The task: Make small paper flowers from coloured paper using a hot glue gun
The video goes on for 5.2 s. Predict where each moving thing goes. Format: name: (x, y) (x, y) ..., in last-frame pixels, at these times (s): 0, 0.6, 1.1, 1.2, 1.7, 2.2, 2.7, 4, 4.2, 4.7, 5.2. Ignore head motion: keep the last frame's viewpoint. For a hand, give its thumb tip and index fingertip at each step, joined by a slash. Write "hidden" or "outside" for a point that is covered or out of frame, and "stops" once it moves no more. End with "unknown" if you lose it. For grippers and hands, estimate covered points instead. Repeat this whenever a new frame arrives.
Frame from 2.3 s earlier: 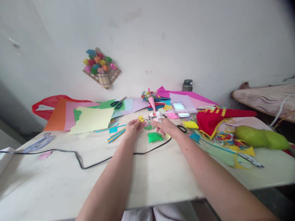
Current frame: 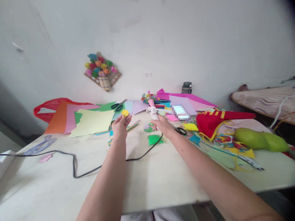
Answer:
white hot glue gun: (153, 112) (135, 121) stops
small yellow paper flower: (125, 113) (122, 106) (137, 114) (141, 116) (145, 119) (148, 120) (150, 120) stops
left hand: (126, 116)/(125, 116) (123, 108)/(121, 109) (137, 116)/(136, 116) (140, 118)/(139, 118) (146, 121)/(144, 121) (149, 122)/(149, 120) stops
right hand: (151, 120)/(151, 118) (139, 124)/(141, 120) (150, 121)/(152, 121) (159, 122)/(159, 122) (161, 128)/(161, 128) (152, 121)/(152, 119) (152, 119)/(151, 119) (152, 119)/(151, 121) stops

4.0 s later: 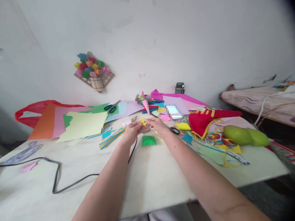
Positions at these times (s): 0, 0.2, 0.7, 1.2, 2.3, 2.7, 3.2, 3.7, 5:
left hand: (144, 124)/(144, 123) (144, 124)/(145, 124) (143, 124)/(145, 123) (142, 124)/(143, 123) (145, 122)/(143, 126) (140, 119)/(143, 124) (143, 121)/(141, 126) stops

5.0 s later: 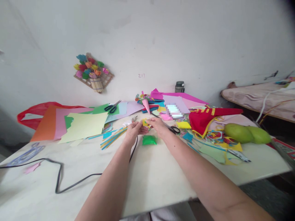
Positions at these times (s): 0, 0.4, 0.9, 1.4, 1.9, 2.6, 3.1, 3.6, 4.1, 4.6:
left hand: (143, 121)/(144, 126) (145, 123)/(145, 126) (144, 122)/(144, 125) (144, 123)/(143, 125) (143, 123)/(143, 125) (141, 121)/(139, 124) (139, 120)/(137, 123) (142, 122)/(141, 124) (142, 121)/(144, 123) (138, 118)/(141, 121)
right hand: (145, 120)/(146, 122) (145, 120)/(148, 124) (147, 116)/(146, 121) (145, 121)/(145, 123) (146, 120)/(147, 123) (147, 120)/(144, 118) (143, 124)/(138, 121) (144, 121)/(143, 123) (145, 118)/(145, 122) (146, 118)/(147, 122)

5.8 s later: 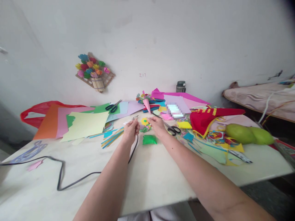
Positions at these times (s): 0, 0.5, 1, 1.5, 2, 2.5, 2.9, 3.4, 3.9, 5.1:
small yellow paper flower: (145, 122) (143, 123) (142, 123) (143, 123) (144, 124) (144, 122) (140, 122) (140, 121) (138, 120) (137, 120)
left hand: (140, 119)/(138, 124) (139, 118)/(139, 122) (141, 120)/(141, 123) (143, 120)/(143, 123) (143, 120)/(145, 123) (142, 119)/(143, 121) (139, 119)/(140, 121) stops
right hand: (147, 118)/(148, 121) (145, 119)/(145, 121) (146, 120)/(146, 119) (143, 119)/(143, 120) (144, 120)/(143, 119) (149, 114)/(146, 117) (144, 121)/(140, 118) (143, 124)/(138, 120) (143, 121)/(139, 117) (140, 123)/(138, 119)

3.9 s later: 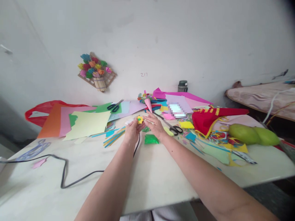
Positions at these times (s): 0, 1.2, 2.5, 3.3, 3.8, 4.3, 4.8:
left hand: (138, 118)/(139, 120) (140, 119)/(140, 120) (141, 120)/(141, 120) (145, 120)/(144, 122) (145, 120)/(143, 123) (142, 119)/(142, 123) (143, 119)/(144, 122)
right hand: (145, 121)/(141, 117) (142, 123)/(140, 118) (145, 122)/(141, 118) (146, 121)/(146, 123) stops

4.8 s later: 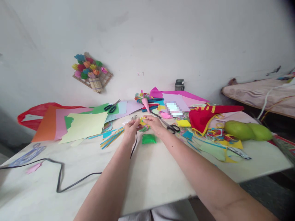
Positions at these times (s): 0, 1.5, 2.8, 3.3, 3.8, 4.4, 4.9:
small yellow paper flower: (142, 122) (143, 120) (154, 121) hidden hidden hidden hidden
small green paper flower: hidden hidden (146, 124) (146, 124) (146, 124) (153, 119) (152, 120)
left hand: (139, 119)/(141, 122) (141, 119)/(140, 122) (137, 119)/(137, 123) (140, 125)/(142, 125) (142, 128)/(143, 129) (138, 126)/(140, 127) (134, 120)/(136, 122)
right hand: (143, 120)/(142, 121) (144, 118)/(142, 119) (156, 119)/(154, 116) (149, 121)/(148, 121) (148, 121)/(148, 121) (157, 117)/(156, 116) (149, 121)/(147, 121)

